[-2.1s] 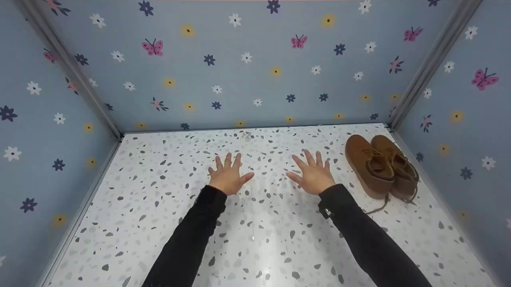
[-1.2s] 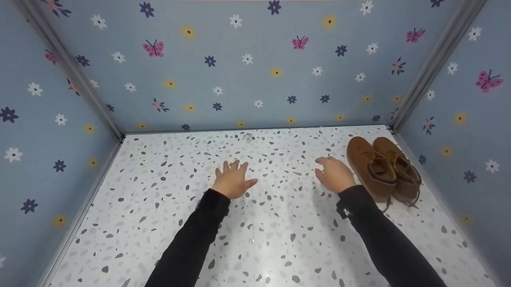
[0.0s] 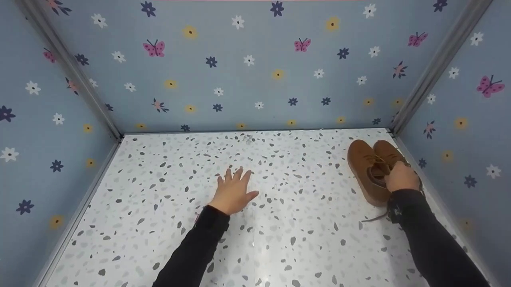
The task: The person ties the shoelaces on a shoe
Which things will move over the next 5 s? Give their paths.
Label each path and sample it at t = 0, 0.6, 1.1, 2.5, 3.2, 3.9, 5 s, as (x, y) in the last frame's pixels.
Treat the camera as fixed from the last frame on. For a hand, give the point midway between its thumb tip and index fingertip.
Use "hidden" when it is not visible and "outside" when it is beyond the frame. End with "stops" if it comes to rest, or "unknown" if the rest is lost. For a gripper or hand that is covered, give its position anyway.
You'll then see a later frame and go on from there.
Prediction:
brown suede lace-up shoe: (368, 171) (350, 169) (308, 173) (275, 219) stops
left hand: (248, 177) (248, 182) (264, 181) (260, 212) (271, 210) (261, 192) (211, 184)
right hand: (384, 171) (360, 172) (319, 175) (281, 223) (291, 206) (287, 203) (317, 187)

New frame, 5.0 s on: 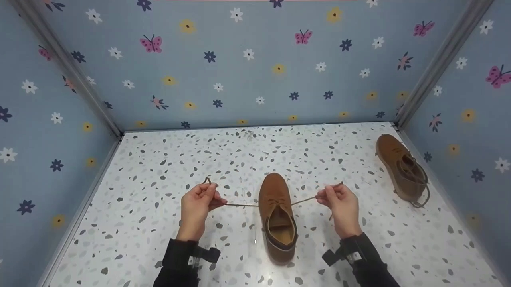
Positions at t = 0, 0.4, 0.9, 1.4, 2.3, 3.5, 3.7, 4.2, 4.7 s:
left hand: (212, 182) (214, 176) (231, 157) (282, 142) (274, 162) (240, 178) (256, 185) (268, 195) (269, 193)
right hand: (319, 184) (318, 184) (321, 185) (324, 188) (319, 176) (270, 170) (285, 177) (289, 194) (292, 174)

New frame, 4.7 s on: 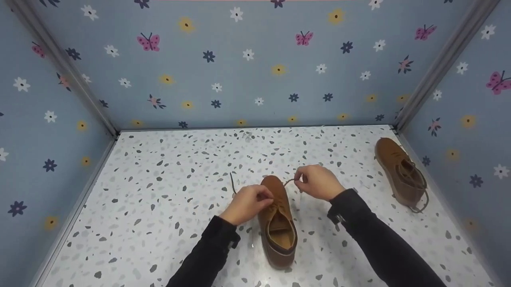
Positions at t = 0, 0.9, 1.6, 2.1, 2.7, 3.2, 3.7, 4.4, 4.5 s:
right hand: (291, 178) (303, 175) (291, 197) (281, 210) (281, 202) (284, 204) (303, 200) (290, 203) (297, 202)

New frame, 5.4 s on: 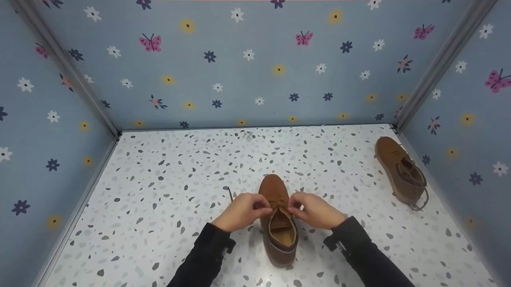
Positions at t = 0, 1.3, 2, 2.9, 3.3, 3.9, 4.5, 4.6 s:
left hand: (265, 207) (249, 208) (254, 217) (256, 220) (256, 208) (256, 199) (264, 179) (267, 178)
right hand: (284, 207) (297, 210) (295, 212) (293, 214) (291, 218) stops

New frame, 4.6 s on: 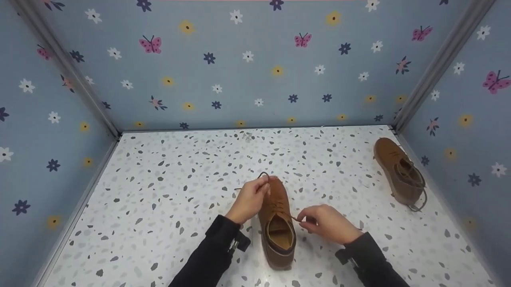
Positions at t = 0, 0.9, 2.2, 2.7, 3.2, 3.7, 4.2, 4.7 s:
left hand: (266, 178) (263, 175) (256, 199) (257, 198) (257, 198) (258, 199) (260, 197) (261, 187)
right hand: (293, 220) (296, 219) (310, 195) (274, 173) (249, 183) (258, 185) (259, 213) (261, 211)

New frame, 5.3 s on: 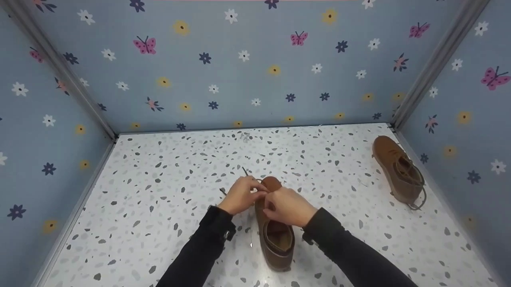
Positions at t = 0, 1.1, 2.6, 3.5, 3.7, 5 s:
left hand: (262, 190) (261, 212) (264, 211) (273, 221) (274, 225) (264, 204)
right hand: (261, 207) (265, 202) (270, 200) (270, 199) (270, 198) (270, 215)

